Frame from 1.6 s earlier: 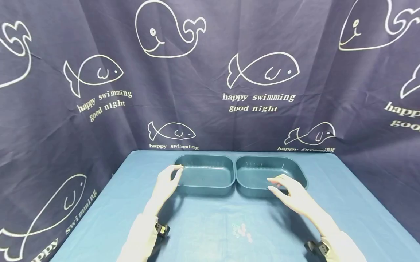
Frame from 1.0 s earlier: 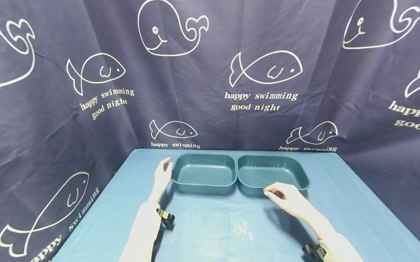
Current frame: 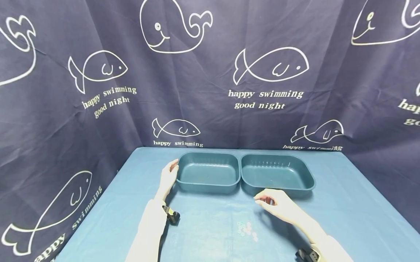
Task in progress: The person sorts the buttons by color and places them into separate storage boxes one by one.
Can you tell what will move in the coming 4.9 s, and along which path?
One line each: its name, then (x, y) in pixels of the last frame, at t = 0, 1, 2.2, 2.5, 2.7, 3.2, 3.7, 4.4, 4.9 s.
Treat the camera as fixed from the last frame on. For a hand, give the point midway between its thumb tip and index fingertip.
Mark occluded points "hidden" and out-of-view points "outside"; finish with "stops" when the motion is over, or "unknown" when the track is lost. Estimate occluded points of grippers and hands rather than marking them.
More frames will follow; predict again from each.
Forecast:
small pink button: (249, 225) (249, 225) (249, 225) (249, 225) (249, 225) (250, 224) (250, 223) (250, 218) (249, 212)
right hand: (261, 203) (254, 216) (254, 227) (254, 226) (255, 225) (255, 226) (255, 225) (254, 217) (253, 212)

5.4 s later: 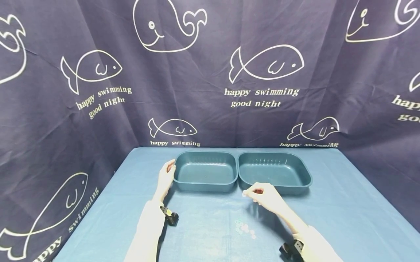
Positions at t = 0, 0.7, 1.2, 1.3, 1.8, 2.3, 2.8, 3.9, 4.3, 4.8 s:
small pink button: (244, 195) (236, 180) (228, 172) (226, 171) (219, 166) (215, 166) (212, 167) (212, 176) stops
right hand: (248, 196) (240, 181) (232, 173) (229, 171) (223, 166) (219, 166) (216, 168) (215, 169) (214, 169) (220, 175)

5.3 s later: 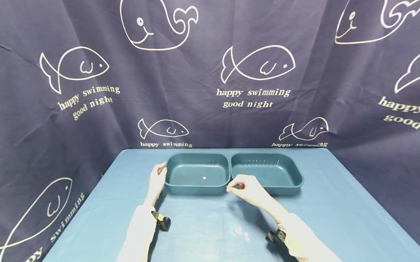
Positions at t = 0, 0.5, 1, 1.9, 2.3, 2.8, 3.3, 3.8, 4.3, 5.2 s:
right hand: (232, 191) (241, 201) (243, 207) (247, 218) (248, 225) (251, 233) (250, 237) (250, 238) (250, 239) (250, 235)

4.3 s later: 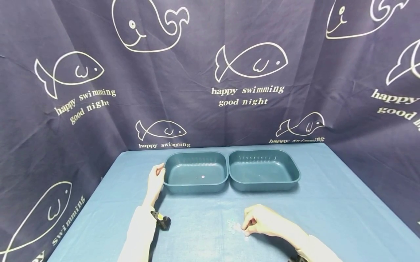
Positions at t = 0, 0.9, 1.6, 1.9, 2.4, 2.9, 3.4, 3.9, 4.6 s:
small pink button: (244, 231) (243, 229) (244, 214) (242, 208) (236, 197) (227, 189) (219, 182) (215, 179) (210, 175)
right hand: (248, 235) (248, 231) (248, 216) (247, 209) (240, 200) (232, 191) (224, 184) (219, 180) (215, 177)

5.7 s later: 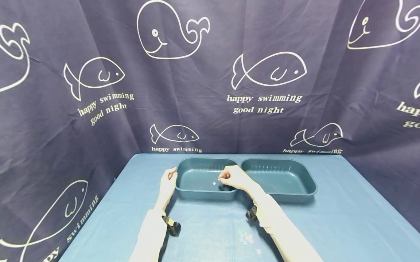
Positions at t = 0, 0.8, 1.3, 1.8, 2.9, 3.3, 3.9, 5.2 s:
right hand: (223, 181) (223, 179) (224, 179) (230, 179) (244, 192) (247, 198) (249, 208) (253, 228)

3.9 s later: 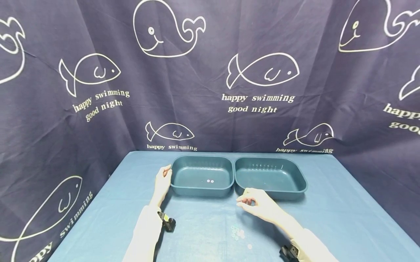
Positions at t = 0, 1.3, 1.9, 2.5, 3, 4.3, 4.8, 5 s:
small pink button: (241, 232) (241, 232) (241, 232) (241, 232) (244, 233) (241, 215) (240, 204) (239, 198)
right hand: (241, 205) (245, 224) (246, 232) (247, 235) (248, 235) (247, 216) (245, 204) (243, 200)

